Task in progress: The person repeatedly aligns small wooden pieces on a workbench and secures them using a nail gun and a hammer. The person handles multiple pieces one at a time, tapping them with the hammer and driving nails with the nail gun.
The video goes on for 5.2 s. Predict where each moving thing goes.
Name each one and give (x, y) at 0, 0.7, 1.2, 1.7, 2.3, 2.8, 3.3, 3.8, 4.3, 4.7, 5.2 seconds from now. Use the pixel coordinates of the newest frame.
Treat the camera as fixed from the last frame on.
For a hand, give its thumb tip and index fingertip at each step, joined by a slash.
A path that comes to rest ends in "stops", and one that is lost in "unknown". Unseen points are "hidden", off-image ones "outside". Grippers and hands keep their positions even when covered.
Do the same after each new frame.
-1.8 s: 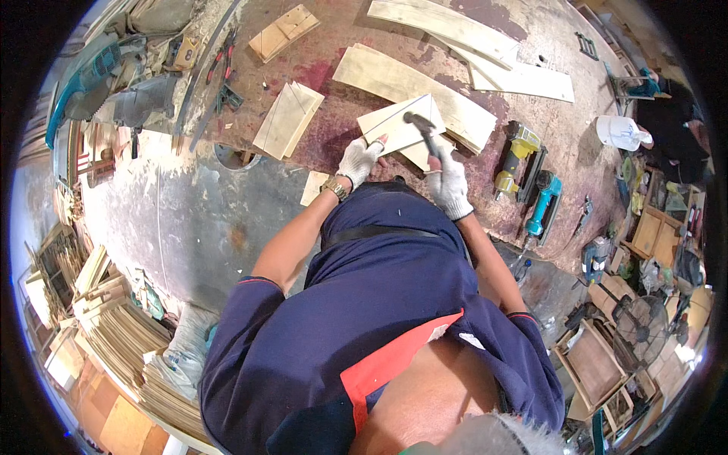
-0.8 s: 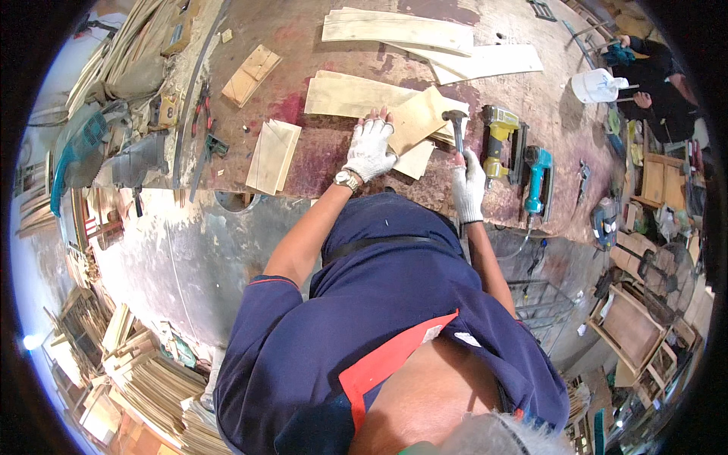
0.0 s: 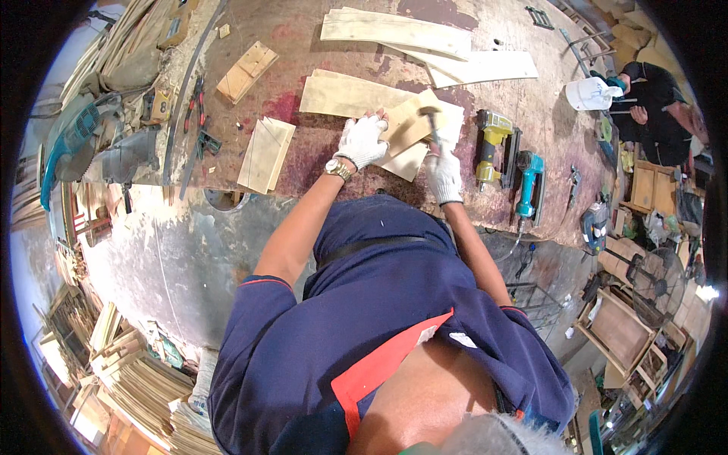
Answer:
claw hammer: (433, 125) (408, 130) (433, 127) (444, 150) (451, 167) (455, 166) (466, 173) (463, 152) (465, 177) stops
small wooden piece with pencil lines: (409, 122) (414, 119) (407, 122) (406, 121) (421, 100) (253, 75) (221, 73) stops
small wooden piece with pencil lines: (262, 155) (262, 155) (262, 155) (262, 155) (262, 155) (262, 155) (267, 143) (372, 149) (389, 154) (391, 166) (392, 160)
left hand: (382, 144)/(385, 120) (381, 142)/(382, 121) (371, 141)/(377, 128) (365, 147)/(386, 119) (396, 127)/(405, 105) (224, 104)/(239, 96) (286, 155)/(255, 140) (376, 175)/(391, 140) (352, 160)/(346, 151) (352, 189)/(347, 166) (354, 175)/(346, 167)
right hand: (429, 146)/(433, 146) (415, 150)/(420, 148) (429, 146)/(436, 148) (437, 164)/(438, 167) (444, 175)/(439, 182) (452, 175)/(448, 186) (465, 190)/(471, 185) (440, 164)/(447, 154) (417, 171)/(420, 173) (419, 192)/(423, 188) (415, 189)/(421, 185)

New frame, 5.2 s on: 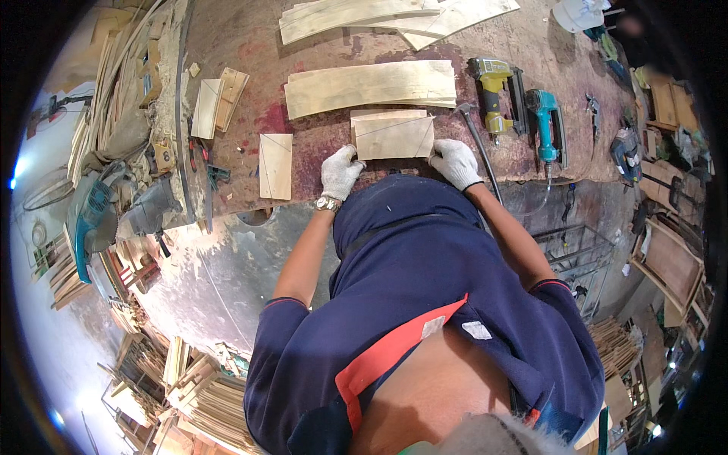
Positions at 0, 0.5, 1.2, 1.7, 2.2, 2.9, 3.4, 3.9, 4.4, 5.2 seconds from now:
left hand: (364, 161)/(355, 155) (365, 162)/(353, 160) (350, 140)/(346, 145) (356, 162)/(343, 162) (353, 162)/(345, 158) (354, 163)/(346, 159) (353, 164)/(346, 162) (349, 156)/(340, 155) (353, 146)/(347, 143) (380, 159)/(377, 149)
right hand: (429, 158)/(435, 152) (428, 157)/(435, 152) (446, 102)/(440, 108) (425, 148)/(435, 140) (427, 158)/(425, 149) (427, 153)/(426, 150) (427, 155)/(427, 151) (422, 142)/(434, 137) (422, 131)/(427, 132) (396, 125)/(395, 114)

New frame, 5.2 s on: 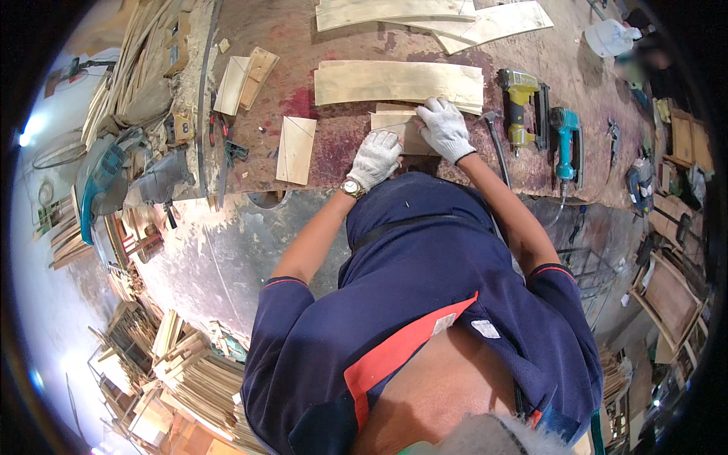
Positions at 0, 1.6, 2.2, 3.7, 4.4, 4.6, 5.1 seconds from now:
claw hammer: (497, 142) (497, 142) (497, 142) (497, 142) (497, 142) (492, 130) (409, 95)
teal nail gun: (568, 141) (566, 137) (498, 135) (513, 133) (565, 143) stops
small wooden piece with pencil lines: (405, 133) (409, 139) (415, 132) (416, 132) (393, 107) stops
left hand: (401, 156)/(399, 146) (384, 154)/(371, 157) (391, 148)/(369, 138) (394, 141)/(377, 141) (381, 123)/(381, 127) (385, 133)/(387, 142) (386, 130)/(390, 142)
right hand: (420, 125)/(421, 114) (551, 136)/(575, 128) (490, 143)/(496, 132) (505, 143)/(508, 136) (501, 149)/(508, 132) (491, 152)/(500, 130) (436, 115)/(427, 92)

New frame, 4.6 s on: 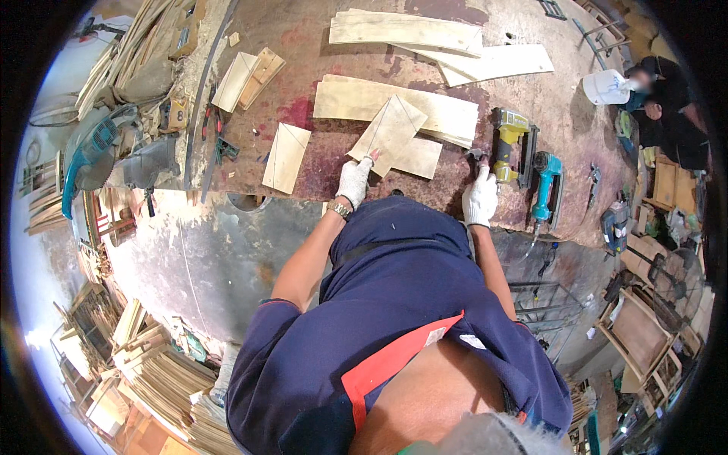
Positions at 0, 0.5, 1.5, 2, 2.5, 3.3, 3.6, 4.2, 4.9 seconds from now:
claw hammer: (479, 165) (410, 123) (399, 143) (449, 132) (478, 122) (445, 113) (442, 111) (426, 109) (493, 172)
small wooden piece with pencil lines: (388, 134) (385, 135) (389, 132) (393, 116) (425, 110) (423, 110) (424, 112) (427, 109) (353, 97)
left hand: (375, 154)/(375, 163) (377, 151)/(378, 163) (377, 153)/(375, 167) (382, 140)/(369, 138) (392, 139)/(398, 115) (391, 139)/(397, 117) (391, 140)/(396, 116) (395, 143)/(397, 116) (308, 109)/(316, 116)
right hand: (474, 184)/(485, 164) (428, 145)/(424, 121) (420, 162)/(409, 138) (448, 153)/(455, 134) (472, 139)/(481, 121) (450, 134)/(452, 113) (448, 130)/(449, 115) (434, 127)/(434, 110) (488, 186)/(493, 173)

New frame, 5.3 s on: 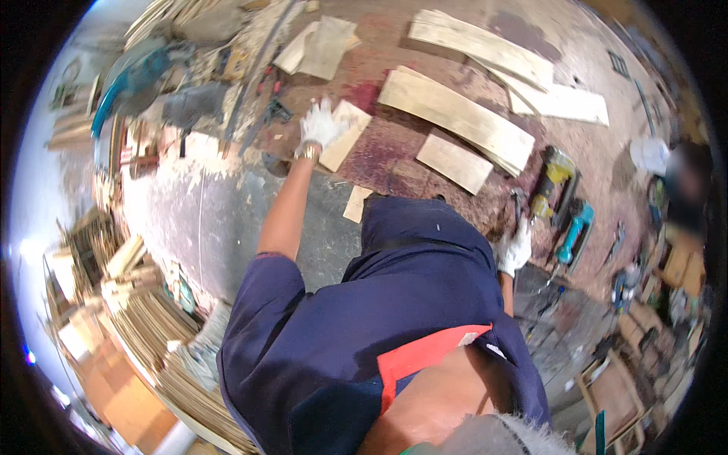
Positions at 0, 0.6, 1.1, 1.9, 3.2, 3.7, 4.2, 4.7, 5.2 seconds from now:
small wooden piece with pencil lines: (342, 135) (452, 164) (448, 165) (460, 131) (459, 127) stops
small plain wooden piece: (454, 162) (454, 162) (464, 151) hidden hidden hidden hidden hidden hidden
left hand: (350, 119)/(323, 97) (445, 187)/(464, 160) (417, 168)/(413, 154) (424, 143)/(418, 133) (420, 138)/(416, 131) stops
right hand: (512, 227)/(522, 215) (493, 202)/(503, 188) (470, 192)/(476, 191) (493, 163)/(495, 152) (490, 160)/(489, 156) stops

